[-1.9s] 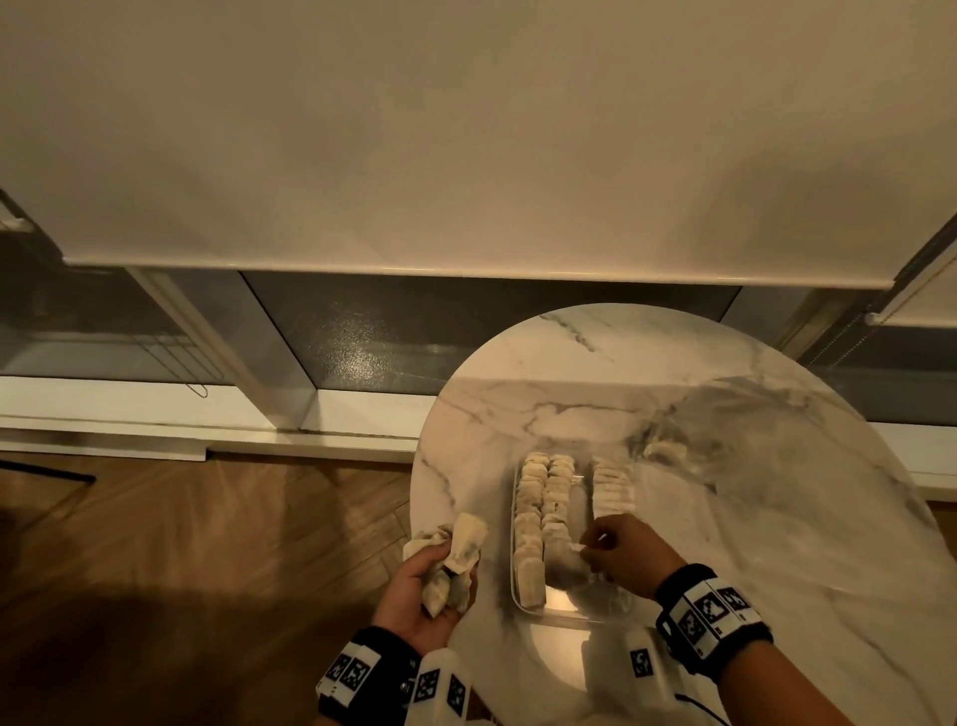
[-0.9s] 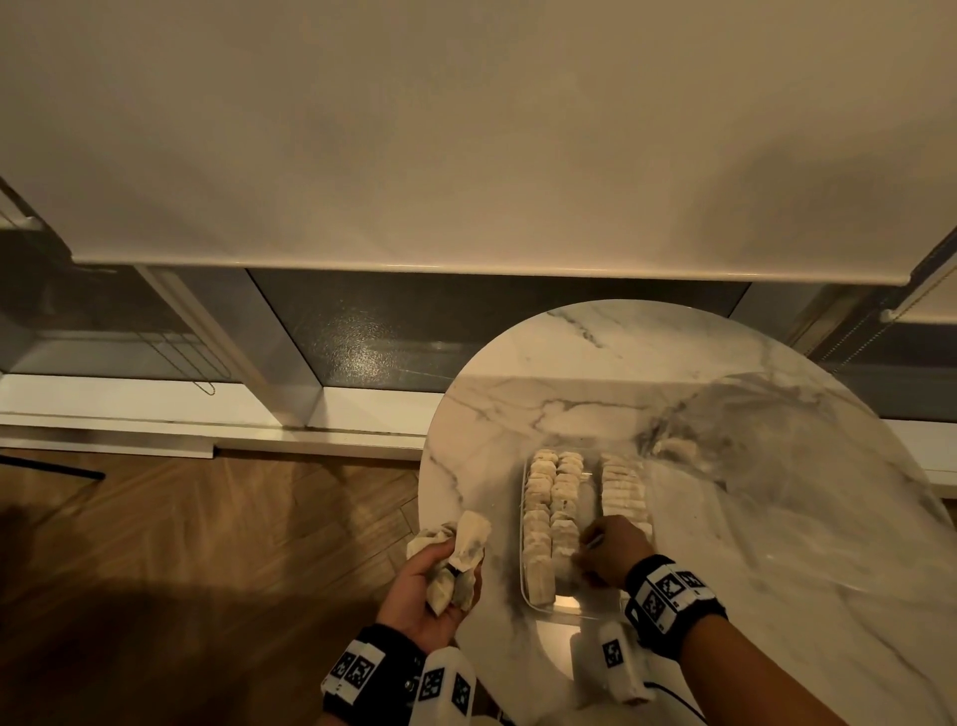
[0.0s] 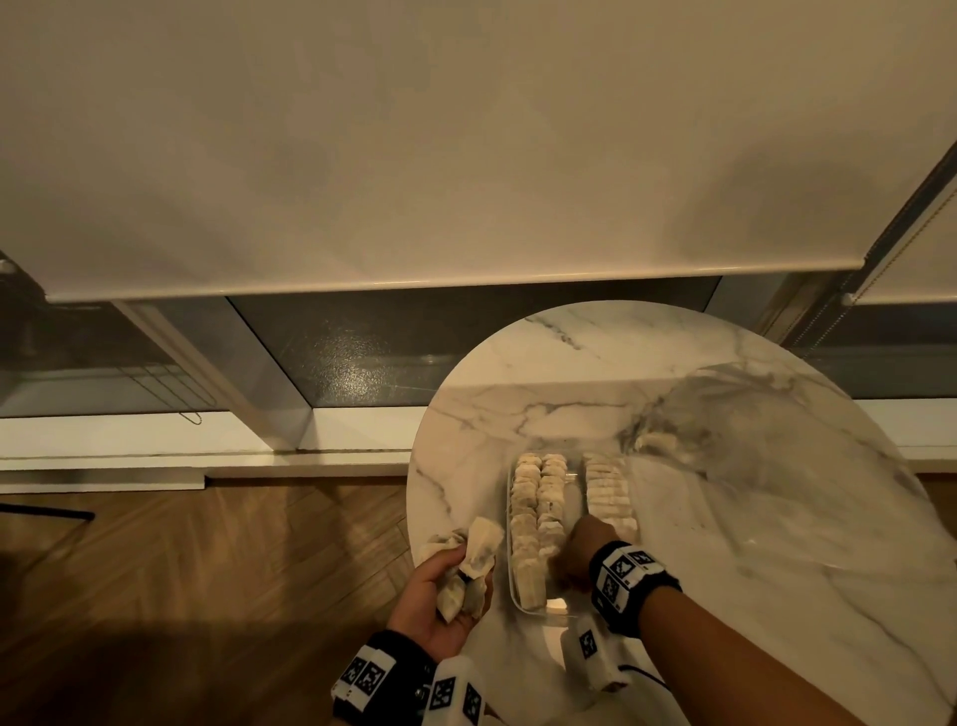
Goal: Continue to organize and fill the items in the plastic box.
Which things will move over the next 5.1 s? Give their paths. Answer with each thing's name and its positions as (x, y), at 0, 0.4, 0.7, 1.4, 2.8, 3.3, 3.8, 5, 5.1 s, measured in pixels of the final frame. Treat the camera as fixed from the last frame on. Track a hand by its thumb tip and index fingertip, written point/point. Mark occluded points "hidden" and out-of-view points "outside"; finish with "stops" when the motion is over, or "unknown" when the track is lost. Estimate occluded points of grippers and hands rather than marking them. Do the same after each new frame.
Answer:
bunch of white tea bags: (456, 581) (457, 582) (463, 579) (479, 556) (455, 579) (453, 581) (460, 581) (509, 541) (514, 542)
white tea bag: (481, 545) (484, 547) (490, 545) (538, 538) (565, 591) (558, 583) (557, 582) hidden hidden
left hand: (470, 551)/(484, 548) (474, 554)/(489, 550) (482, 550)/(493, 544) (501, 530)/(520, 521) (468, 546)/(476, 549) (465, 549)/(470, 548) (474, 549)/(479, 550) (524, 516)/(534, 506) (532, 515)/(539, 499)
right hand: (549, 566)/(570, 548) (556, 550)/(571, 543) (555, 520)/(563, 528) (542, 533)/(552, 529) (568, 588)/(567, 584) (560, 579)/(558, 561) (565, 569)/(561, 553) (542, 547)/(555, 558) (559, 546)/(571, 554)

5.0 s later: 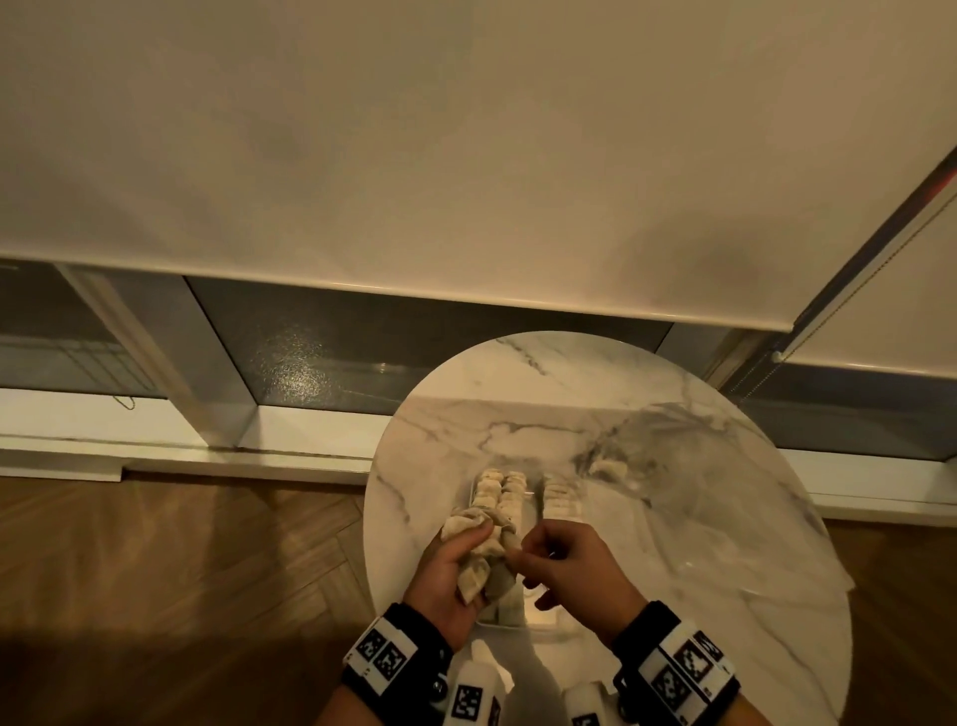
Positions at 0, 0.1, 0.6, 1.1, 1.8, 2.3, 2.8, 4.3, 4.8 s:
bunch of white tea bags: (474, 551) (479, 552) (500, 573) (457, 600) (416, 624) (421, 613) (432, 603) (447, 598) (459, 569)
white tea bag: (507, 545) (524, 550) (602, 527) (588, 552) (514, 603) (494, 604) (500, 596) (488, 612) hidden
left hand: (492, 527)/(499, 518) (500, 526)/(504, 513) (516, 542)/(520, 530) (478, 575)/(469, 560) (421, 590)/(430, 583) (426, 575)/(434, 573) (436, 563)/(442, 562) (448, 560)/(461, 562) (461, 543)/(477, 533)
right hand: (509, 557)/(521, 568) (526, 557)/(537, 565) (605, 520)/(600, 507) (583, 556)/(567, 542) (526, 586)/(511, 593) (498, 589)/(478, 591) (503, 538)/(497, 535) (476, 615)/(476, 627) (479, 598)/(486, 566)

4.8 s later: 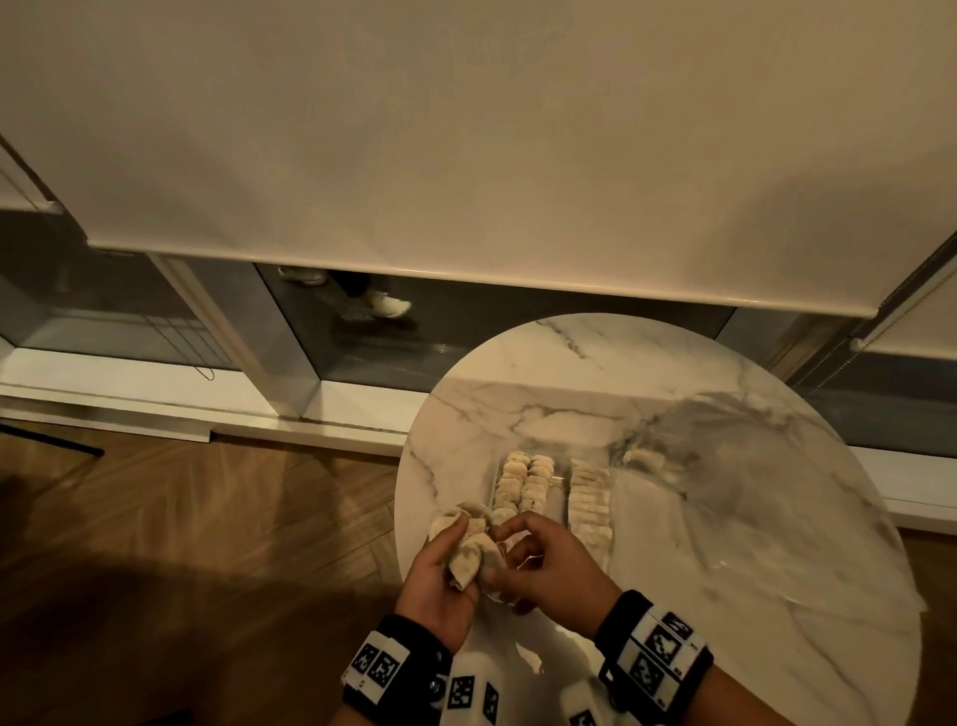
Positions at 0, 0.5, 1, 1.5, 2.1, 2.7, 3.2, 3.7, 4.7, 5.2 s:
bunch of white tea bags: (468, 546) (458, 540) (477, 520) (462, 514) (428, 521) (426, 524) (432, 513) (425, 510) (427, 527) (454, 529)
white tea bag: (492, 564) (508, 556) (500, 543) (495, 563) (557, 521) (556, 497) (569, 474) (565, 471) (563, 468) (563, 488)
left hand: (470, 522)/(489, 514) (469, 521)/(480, 515) (495, 502)/(513, 499) (477, 496)/(492, 495) (434, 498)/(438, 494) (432, 503)/(437, 496) (436, 494)/(441, 484) (430, 493)/(430, 484) (432, 508)/(432, 500) (461, 509)/(467, 504)
right hand: (480, 576)/(491, 546) (530, 557)/(521, 552) (488, 549)/(505, 528) (502, 583)/(504, 558) (549, 519)/(551, 509) (559, 484)/(551, 482) (569, 478)/(569, 465) (576, 468)/(569, 465) (567, 457)/(573, 443) (567, 493)/(568, 490)

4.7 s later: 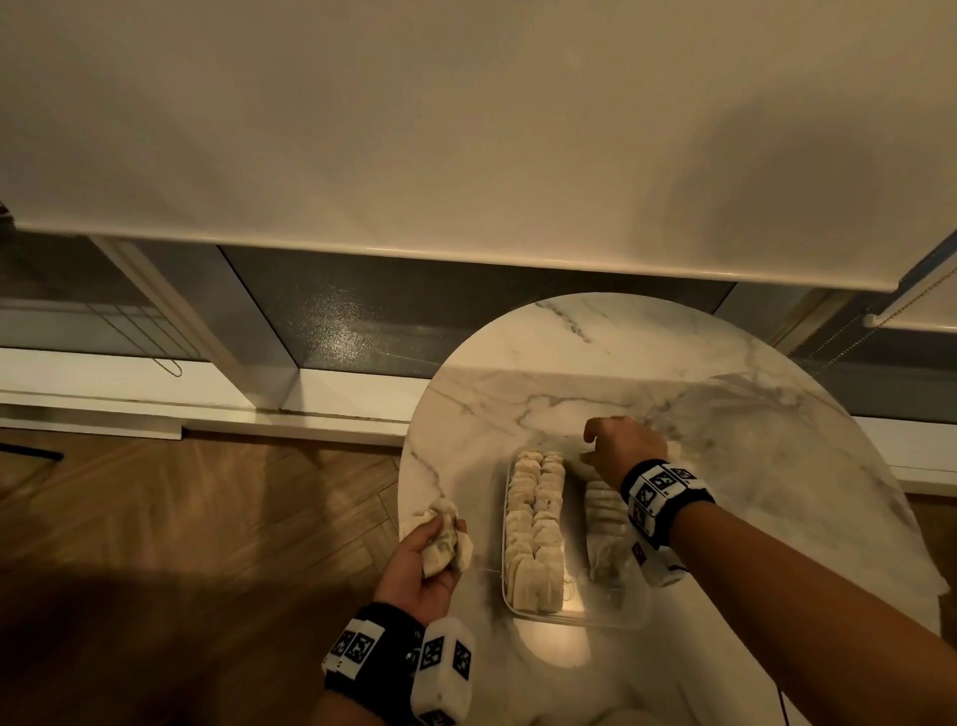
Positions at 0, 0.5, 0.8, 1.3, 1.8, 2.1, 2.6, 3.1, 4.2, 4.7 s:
bunch of white tea bags: (443, 542) (475, 545) (472, 566) (449, 574) (461, 554) (483, 538) (524, 526) (507, 537) (441, 540) (445, 539)
white tea bag: (582, 466) (584, 487) (577, 476) (574, 468) (581, 467) (584, 469) (590, 475) (590, 475) hidden hidden
white tea bag: hidden hidden hidden hidden hidden hidden (572, 540) (586, 535) (572, 476) (574, 471)
left hand: (447, 520)/(446, 512) (481, 521)/(488, 516) (481, 541)/(485, 536) (459, 549)/(460, 539) (466, 532)/(467, 524) (488, 510)/(499, 508) (528, 497)/(545, 490) (512, 516)/(526, 515) (446, 518)/(455, 517) (453, 518)/(461, 514)
right hand: (585, 452)/(589, 437) (587, 492)/(587, 488) (579, 478)/(582, 476) (578, 468)/(582, 466) (594, 450)/(597, 446) (574, 473)/(583, 480) (557, 547)/(577, 554) (575, 532)/(593, 545) (588, 470)/(575, 473) (584, 462)/(583, 459)

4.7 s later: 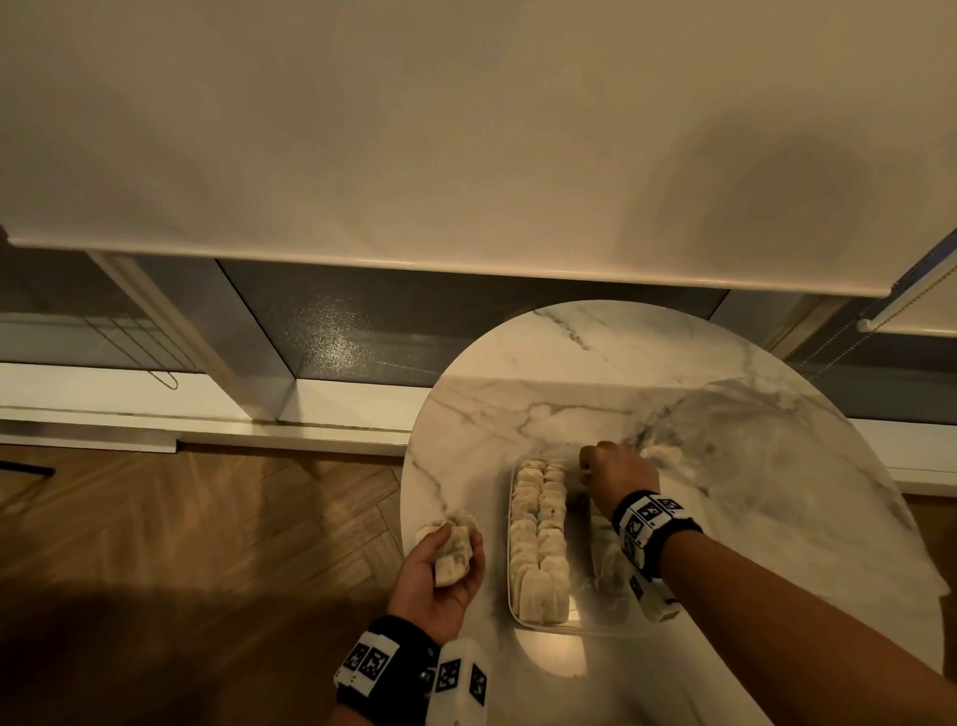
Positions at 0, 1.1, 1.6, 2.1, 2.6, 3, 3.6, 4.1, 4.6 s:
bunch of white tea bags: (452, 551) (510, 537) (496, 532) (467, 551) (462, 529) (467, 533) (452, 534) stops
white tea bag: hidden (516, 568) (510, 551) (560, 516) (575, 509) (594, 502) (577, 533) (577, 507) (579, 494)
left hand: (459, 529)/(467, 525) (506, 506)/(540, 499) (494, 515)/(521, 512) (475, 527)/(485, 526) (467, 512)/(476, 508) (470, 516)/(479, 514) (456, 517)/(461, 513) (454, 516)/(462, 510) (466, 519)/(472, 514)
right hand: (587, 470)/(586, 467) (524, 568)/(517, 549) (509, 559)/(525, 557) (559, 522)/(549, 496) (568, 492)/(573, 497) (608, 495)/(610, 497) (590, 527)/(587, 527) (587, 497)/(577, 497) (599, 485)/(593, 483)

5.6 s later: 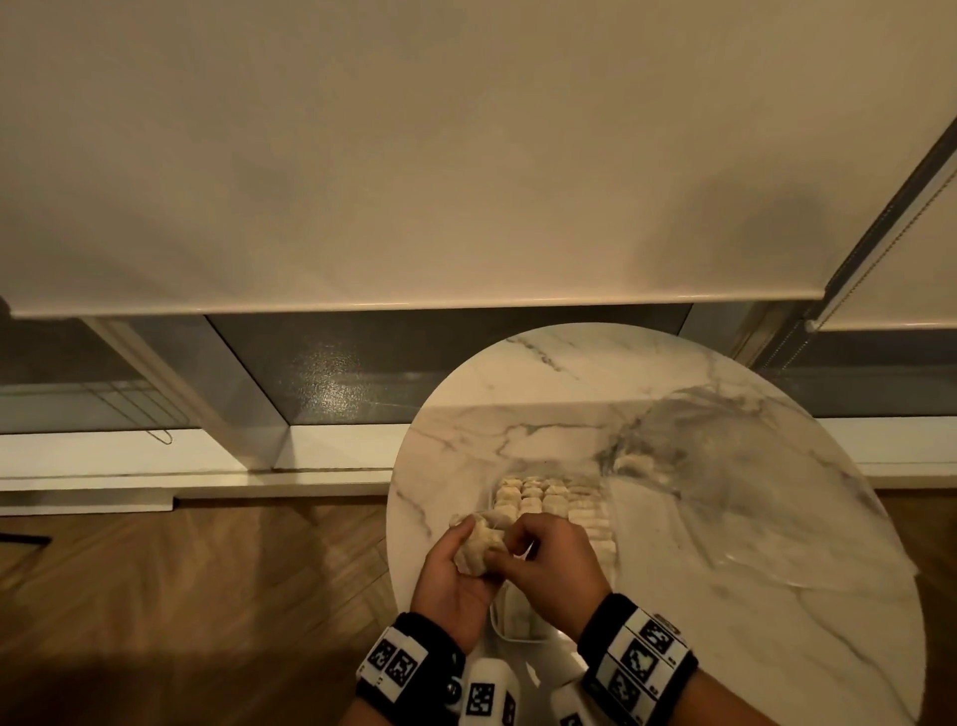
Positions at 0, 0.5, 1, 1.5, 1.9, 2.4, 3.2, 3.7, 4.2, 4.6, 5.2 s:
bunch of white tea bags: (477, 542) (460, 551) (442, 562) (424, 572) (423, 565) (430, 558) (464, 544) (458, 549) (436, 559) stops
white tea bag: (490, 549) (506, 555) (532, 551) (560, 550) (558, 541) (553, 520) hidden hidden hidden hidden hidden
white tea bag: hidden hidden hidden hidden hidden hidden (466, 558) (463, 565) (501, 527) (546, 531) (567, 530)
left hand: (477, 521)/(507, 515) (459, 535)/(477, 529) (445, 547)/(454, 545) (424, 559)/(431, 553) (424, 551)/(432, 548) (432, 544)/(438, 541) (464, 525)/(494, 522) (465, 533)/(486, 530) (440, 548)/(446, 548) (440, 549)/(449, 544) (443, 547)/(452, 541)
right hand: (487, 556)/(506, 558) (510, 577)/(491, 533) (533, 540)/(537, 545) (564, 535)/(559, 535) (570, 529)/(563, 527) (564, 510)/(557, 510) (476, 558)/(476, 531) (463, 579)/(473, 560) (493, 534)/(499, 511) (529, 520)/(535, 525) (569, 522)/(574, 524)

